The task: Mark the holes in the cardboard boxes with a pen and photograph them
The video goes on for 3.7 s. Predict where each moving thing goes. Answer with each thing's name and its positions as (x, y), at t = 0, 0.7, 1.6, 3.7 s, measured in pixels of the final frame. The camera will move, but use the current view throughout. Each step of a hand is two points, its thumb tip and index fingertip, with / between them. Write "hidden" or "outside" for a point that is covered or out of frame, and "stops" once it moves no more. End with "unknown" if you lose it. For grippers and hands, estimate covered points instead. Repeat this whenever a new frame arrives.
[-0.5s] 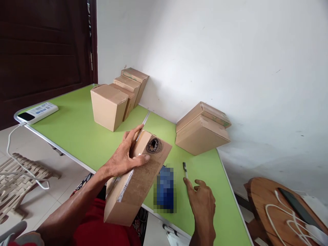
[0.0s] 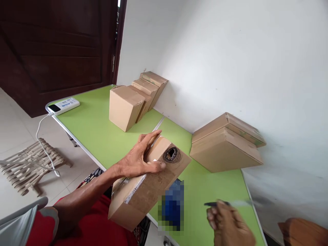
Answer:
cardboard box with a circled hole: (146, 183) (144, 184) (142, 184) (133, 185)
black and clear pen: (232, 204) (205, 186) (218, 184) hidden
left hand: (165, 167)/(161, 131) (165, 170)/(161, 131) (165, 169)/(159, 130) (154, 162)/(153, 127)
right hand: (212, 197)/(214, 203) (188, 163)/(189, 160) (196, 157)/(194, 159) unknown

